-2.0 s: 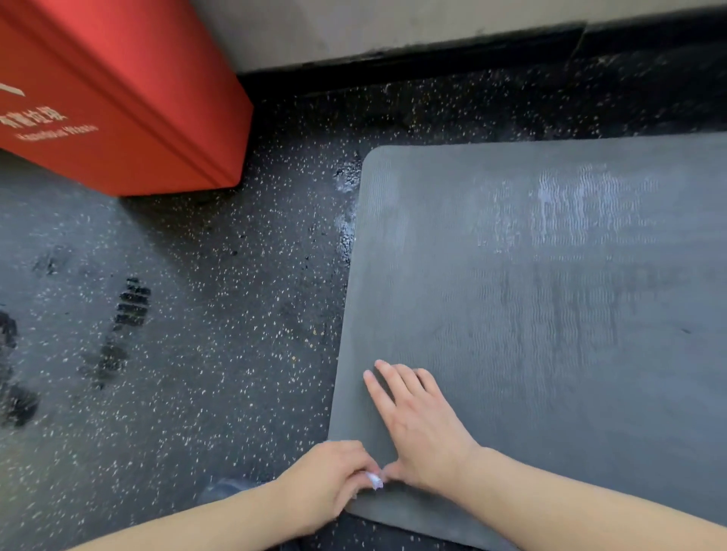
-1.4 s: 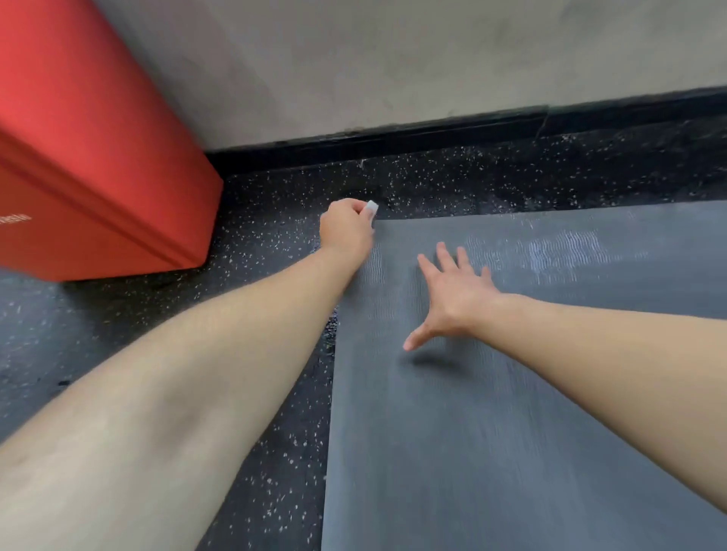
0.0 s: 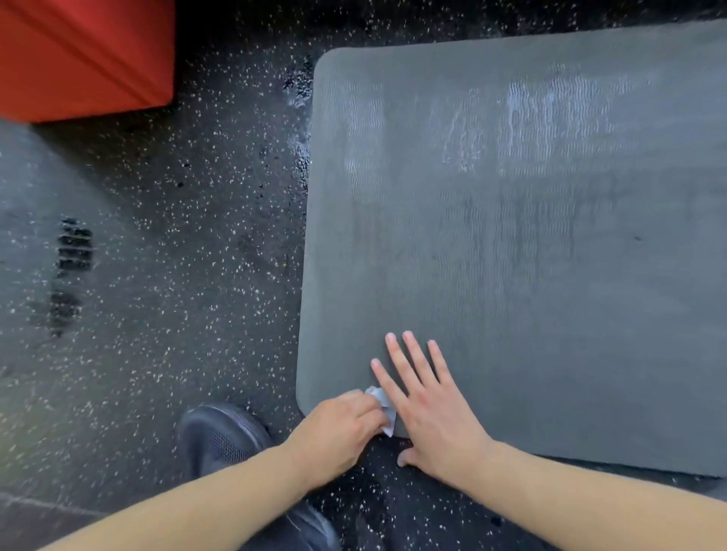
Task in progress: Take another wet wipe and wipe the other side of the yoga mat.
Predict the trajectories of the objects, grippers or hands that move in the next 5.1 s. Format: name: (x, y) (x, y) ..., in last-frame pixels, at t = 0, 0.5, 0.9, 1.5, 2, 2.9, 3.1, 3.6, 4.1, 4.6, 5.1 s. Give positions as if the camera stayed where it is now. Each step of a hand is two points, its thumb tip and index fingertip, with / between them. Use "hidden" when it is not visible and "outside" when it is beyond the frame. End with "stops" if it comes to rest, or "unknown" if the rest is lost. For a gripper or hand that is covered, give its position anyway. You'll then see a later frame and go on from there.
small white wet wipe: (383, 409) (355, 31) (413, 117) (427, 296) (424, 414) (444, 91) (445, 165) (457, 262) (454, 421) (439, 29) (477, 158)
left hand: (379, 430)/(388, 431) (357, 23)/(356, 37) (417, 115)/(409, 119) (427, 298)/(426, 299) (429, 418)/(426, 420) (446, 89)/(442, 96) (443, 175)/(443, 176) (454, 262)/(454, 264) (449, 424)/(450, 427) (450, 24)/(439, 33) (473, 157)/(473, 162)
right hand: (396, 467)/(380, 359) (400, 187)/(420, 72) (414, 177)/(433, 66) (411, 336)/(441, 224) (415, 459)/(419, 336) (446, 176)/(466, 64) (451, 188)/(468, 74) (454, 349)/(470, 230) (464, 458)/(464, 335) (493, 193)/(509, 71) (492, 195)/(510, 77)

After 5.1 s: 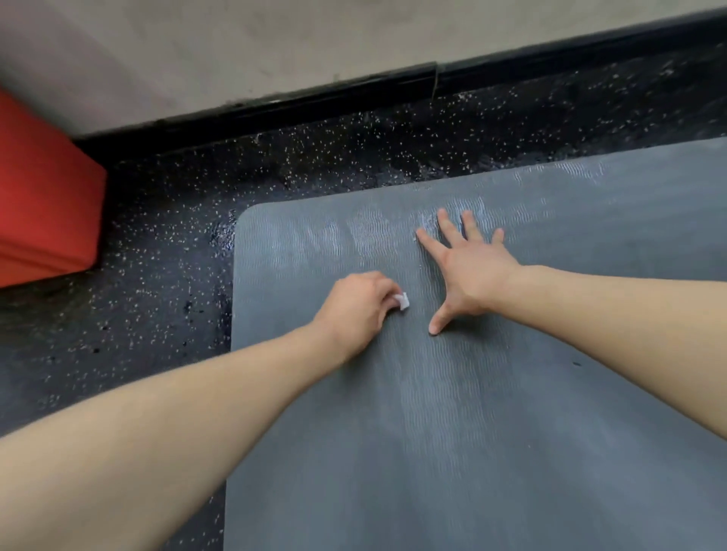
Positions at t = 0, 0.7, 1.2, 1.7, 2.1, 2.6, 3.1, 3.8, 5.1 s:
small white wet wipe: (402, 301) (420, 450) outside (384, 179) (440, 305) (480, 485) outside (428, 185) outside
left hand: (397, 301)/(399, 304) (413, 452)/(416, 456) outside (385, 171)/(380, 181) (437, 313)/(440, 320) (474, 484)/(479, 495) outside (436, 178)/(429, 186) outside
right hand: (421, 340)/(419, 222) outside/(450, 499) outside/(443, 498) (468, 338)/(454, 220) (470, 333)/(455, 214) (507, 550)/(488, 385) outside/(493, 539) (501, 349)/(479, 225) outside

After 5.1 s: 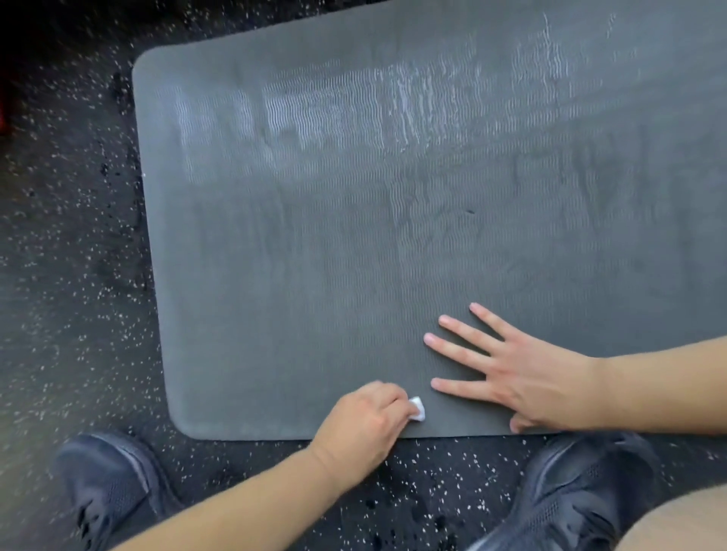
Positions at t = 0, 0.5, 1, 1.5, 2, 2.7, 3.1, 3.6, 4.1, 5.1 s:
small white wet wipe: (416, 409) (352, 33) (424, 144) (433, 265) (444, 398) outside (466, 99) (479, 215) (476, 335) outside
left hand: (413, 415)/(416, 416) (365, 24)/(354, 39) (426, 144)/(423, 155) (430, 260)/(428, 268) (444, 403)/(445, 404) outside (470, 91)/(461, 103) (481, 216)/(479, 219) (474, 330)/(472, 332) outside
right hand: (518, 435)/(431, 369) (472, 192)/(472, 58) (472, 192)/(470, 63) (491, 402)/(466, 273) (516, 449)/(457, 362) (501, 201)/(494, 69) (500, 202)/(492, 70) (500, 382)/(503, 252) (478, 449)/(488, 335) (511, 215)/(525, 77)

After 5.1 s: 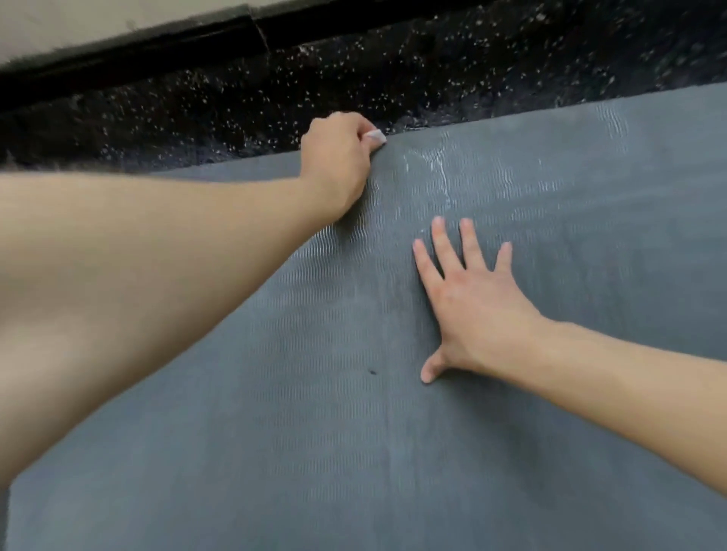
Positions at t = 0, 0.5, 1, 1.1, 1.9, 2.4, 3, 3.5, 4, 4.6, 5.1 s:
small white wet wipe: (376, 136) (404, 251) (406, 262) (406, 264) (429, 442) outside (408, 129) (468, 320) (487, 484) outside (443, 271)
left hand: (382, 134)/(379, 140) (402, 244)/(402, 248) (406, 254)/(406, 252) (406, 257)/(407, 254) (432, 452)/(425, 443) outside (413, 121)/(409, 126) (461, 326)/(468, 329) (475, 481)/(480, 481) outside (440, 276)/(440, 261)
right hand: (416, 377)/(422, 233) (414, 378)/(428, 228) (411, 383)/(423, 227) (413, 384)/(424, 227) outside/(454, 438) outside/(467, 478) (491, 414)/(501, 255) (488, 407)/(503, 252) outside/(539, 469) outside/(509, 525) (530, 328)/(511, 174)

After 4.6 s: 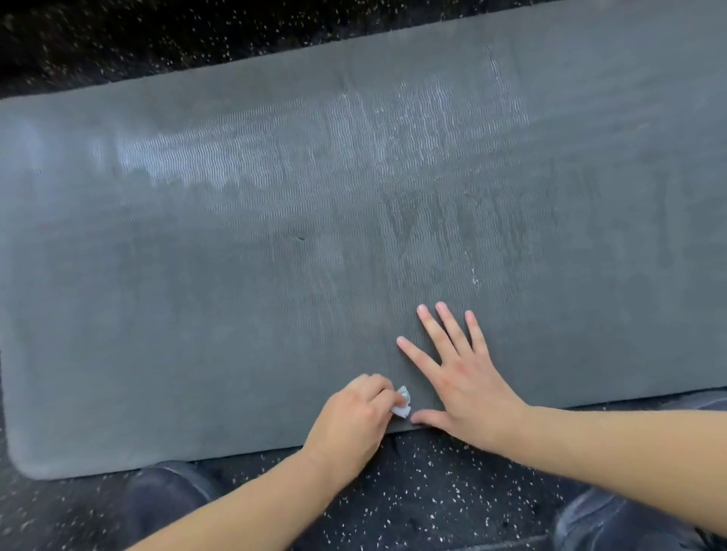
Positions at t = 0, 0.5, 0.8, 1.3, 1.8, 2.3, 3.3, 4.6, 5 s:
small white wet wipe: (402, 402) (344, 146) (345, 36) (392, 173) (429, 330) (444, 402) (429, 166) (478, 401) (389, 15)
left hand: (392, 410)/(400, 406) (341, 149)/(341, 138) (346, 32)/(347, 36) (385, 181)/(391, 178) (420, 326)/(431, 324) (438, 397)/(448, 396) (427, 167)/(431, 172) (473, 412)/(480, 390) (396, 18)/(388, 23)
right hand: (408, 418)/(404, 337) (412, 189)/(398, 73) (411, 181)/(396, 72) (407, 202)/(399, 102) (452, 400)/(431, 294) (466, 415)/(431, 360) (454, 175)/(420, 73) (475, 314)/(450, 261) (457, 167)/(462, 102)

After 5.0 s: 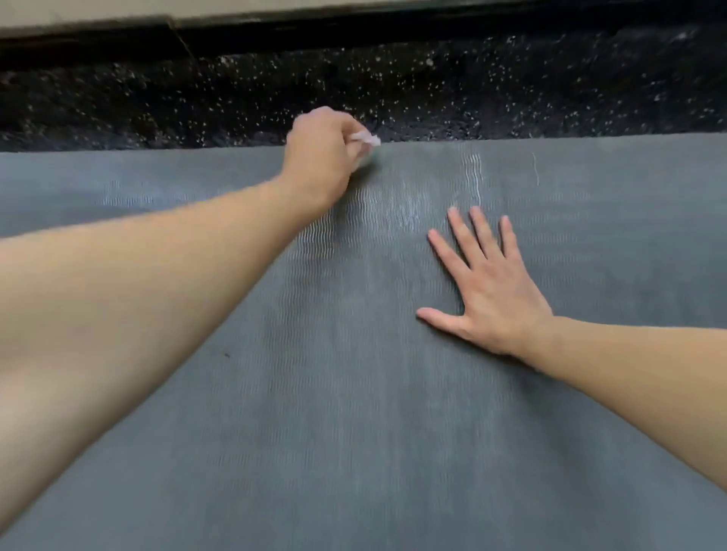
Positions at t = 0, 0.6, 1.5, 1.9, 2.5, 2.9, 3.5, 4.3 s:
small white wet wipe: (366, 139) (416, 304) outside (449, 484) (415, 162) (461, 315) outside (443, 144)
left hand: (372, 143)/(366, 145) (404, 312)/(418, 307) outside (436, 497)/(448, 497) (420, 158)/(418, 157) (454, 318)/(459, 316) outside (446, 139)/(445, 142)
right hand: (420, 309)/(438, 233) (449, 327)/(438, 238) outside outside/(448, 467) (513, 334)/(500, 202) (499, 373)/(492, 239) outside (532, 337)/(535, 207)

